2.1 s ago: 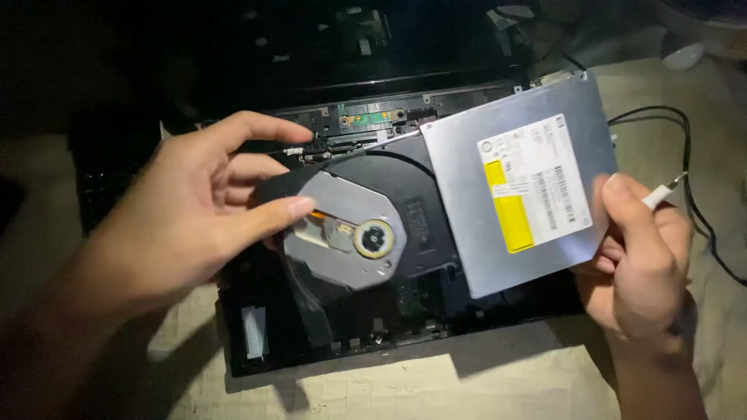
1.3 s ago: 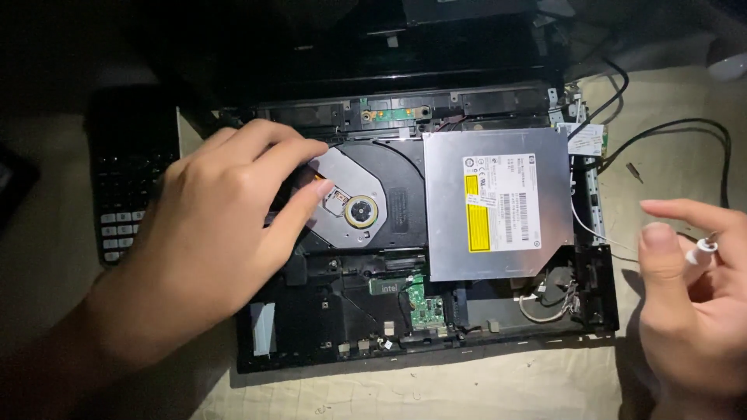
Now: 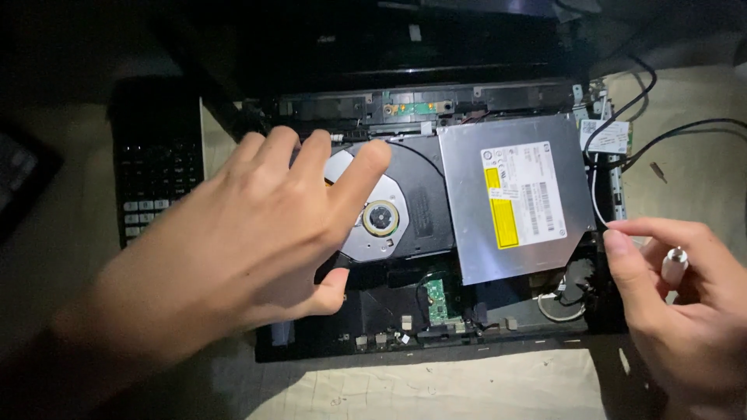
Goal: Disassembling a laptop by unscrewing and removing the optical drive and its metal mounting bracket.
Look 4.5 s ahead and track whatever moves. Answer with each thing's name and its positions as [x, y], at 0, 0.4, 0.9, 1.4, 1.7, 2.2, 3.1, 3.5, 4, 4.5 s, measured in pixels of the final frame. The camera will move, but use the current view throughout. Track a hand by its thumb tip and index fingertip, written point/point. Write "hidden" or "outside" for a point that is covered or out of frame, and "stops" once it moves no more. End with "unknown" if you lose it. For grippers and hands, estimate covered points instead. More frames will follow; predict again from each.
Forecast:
silver optical drive with black tray: [448, 208] [449, 198] [444, 199] [455, 198] [455, 197] [454, 189] [446, 194] stops
white precision screwdriver: [673, 267] [670, 260] [654, 257] [656, 256] [677, 258] [732, 233] outside outside [741, 161] [734, 186]
left hand: [324, 272]/[345, 180] [336, 258]/[352, 165] [322, 320]/[365, 153] [331, 311]/[340, 172] [322, 317]/[328, 169] [301, 305]/[319, 168] [329, 293]/[320, 180] [336, 288]/[335, 177] [273, 260]/[294, 200] [246, 320]/[296, 267]
right hand: [614, 233]/[616, 229] [614, 226]/[617, 219] [601, 225]/[606, 224] [603, 226]/[607, 222] [617, 226]/[621, 222] [690, 207]/[684, 196] [746, 151]/[713, 168] outside/[705, 185] outside/[699, 200] [712, 150]/[725, 169]

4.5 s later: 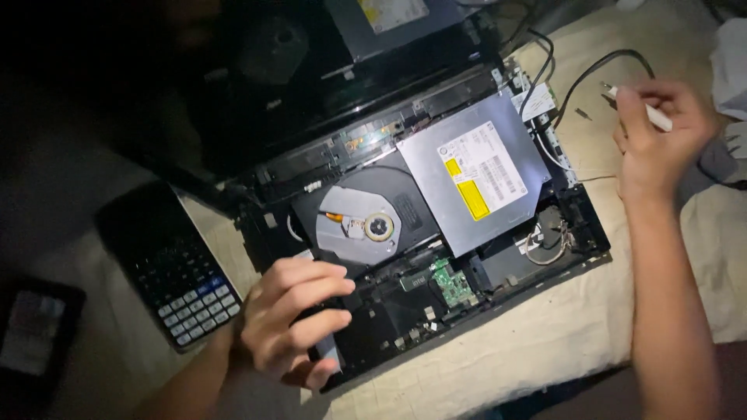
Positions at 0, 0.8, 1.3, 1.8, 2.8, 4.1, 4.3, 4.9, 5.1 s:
white precision screwdriver: [647, 111] [652, 115] [674, 124] [427, 253] [399, 251] [419, 257] [422, 258] [417, 253] [416, 251]
left hand: [327, 371]/[342, 315] [347, 351]/[352, 304] [360, 318]/[371, 280] [349, 307]/[365, 270] [341, 296]/[360, 267] [339, 293]/[357, 268] [343, 295]/[361, 263] stops
right hand: [621, 87]/[636, 99] [630, 109]/[637, 105] [657, 111]/[666, 119] [387, 267]/[393, 254] [397, 249]/[399, 255] [387, 269]/[364, 258] [381, 271]/[375, 252] [381, 263]/[377, 248] [388, 268]/[364, 260]

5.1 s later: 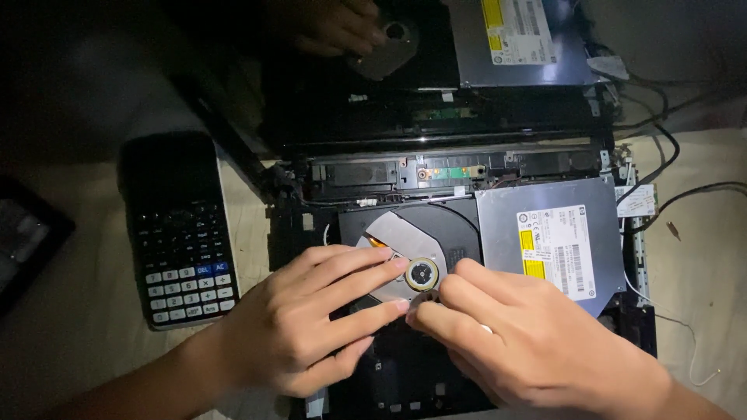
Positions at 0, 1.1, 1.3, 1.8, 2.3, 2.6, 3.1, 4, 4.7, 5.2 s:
white precision screwdriver: [481, 327] hidden hidden hidden [482, 269] [475, 263] [463, 262] hidden [452, 263] [454, 273]
right hand: [438, 332]/[413, 311] [426, 332]/[439, 311] [439, 330]/[417, 306] [428, 326]/[426, 293] [477, 269]/[464, 237] [472, 264]/[457, 234] [452, 266]/[441, 240] [446, 261]/[426, 244] [432, 284]/[443, 246] [424, 291]/[441, 257]

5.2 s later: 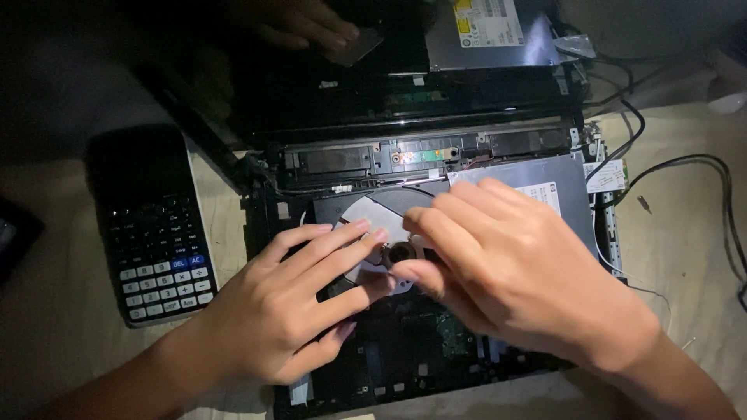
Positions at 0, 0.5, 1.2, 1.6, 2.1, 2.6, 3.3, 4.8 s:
left hand: [351, 320]/[388, 286] [356, 324]/[398, 283] [355, 324]/[387, 287] [353, 322]/[390, 282] [354, 320]/[386, 284] [356, 321]/[377, 289] [358, 326]/[390, 290] [453, 264]/[452, 223]
right hand: [400, 269]/[418, 237] [416, 243]/[414, 226] [414, 248]/[424, 233] [426, 244]/[414, 228] [439, 250]/[414, 239] [420, 246]/[420, 221] [407, 252]/[413, 219] [455, 242]/[448, 217]

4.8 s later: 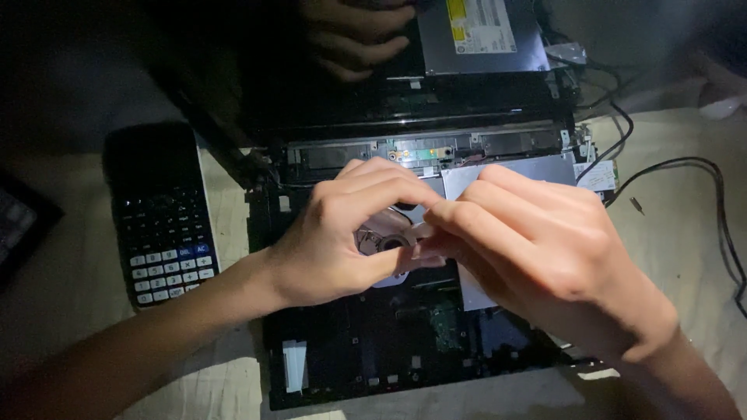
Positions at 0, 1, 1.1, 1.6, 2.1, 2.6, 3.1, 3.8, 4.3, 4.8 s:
white precision screwdriver: [425, 231] [433, 241] [434, 245] [419, 240] [427, 228] [424, 233] [421, 239] [422, 237] [413, 240] [417, 235]
left hand: [439, 252]/[438, 213] [420, 238]/[439, 247] [422, 245]/[446, 240] [427, 262]/[408, 231] [422, 237]/[428, 225] [418, 236]/[441, 222] [432, 244]/[412, 234] [417, 234]/[436, 231] [402, 237]/[416, 232] [416, 230]/[419, 228]
right hand: [435, 224]/[430, 202] [460, 251]/[436, 225] [443, 254]/[444, 235] [400, 249]/[475, 255] [418, 260]/[428, 198] [426, 244]/[446, 227] [391, 262]/[471, 250] [454, 240]/[442, 227] [419, 242]/[441, 234] [400, 244]/[462, 243]

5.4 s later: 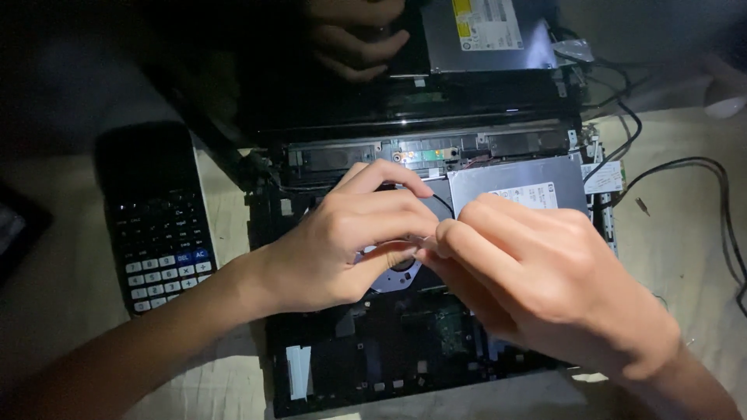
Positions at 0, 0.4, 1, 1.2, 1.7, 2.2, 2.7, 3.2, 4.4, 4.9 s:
white precision screwdriver: [430, 244] [432, 245] [433, 251] [432, 247] [435, 238] [437, 244] [429, 248] [430, 238] [397, 265] [416, 250]
left hand: [420, 245]/[432, 249] [422, 243]/[433, 247] [414, 238]/[430, 247] [420, 240]/[439, 241] [408, 230]/[437, 234] [422, 240]/[436, 233] [387, 217]/[431, 202] [382, 220]/[426, 218] [325, 234]/[302, 227] [344, 227]/[277, 232]
right hand: [431, 246]/[465, 258] [426, 251]/[450, 261] [445, 251]/[482, 267] [448, 248]/[470, 256] [426, 246]/[474, 282] [422, 255]/[445, 229] [442, 250]/[486, 271] [439, 239]/[491, 280] [423, 286]/[419, 269] [449, 266]/[455, 253]

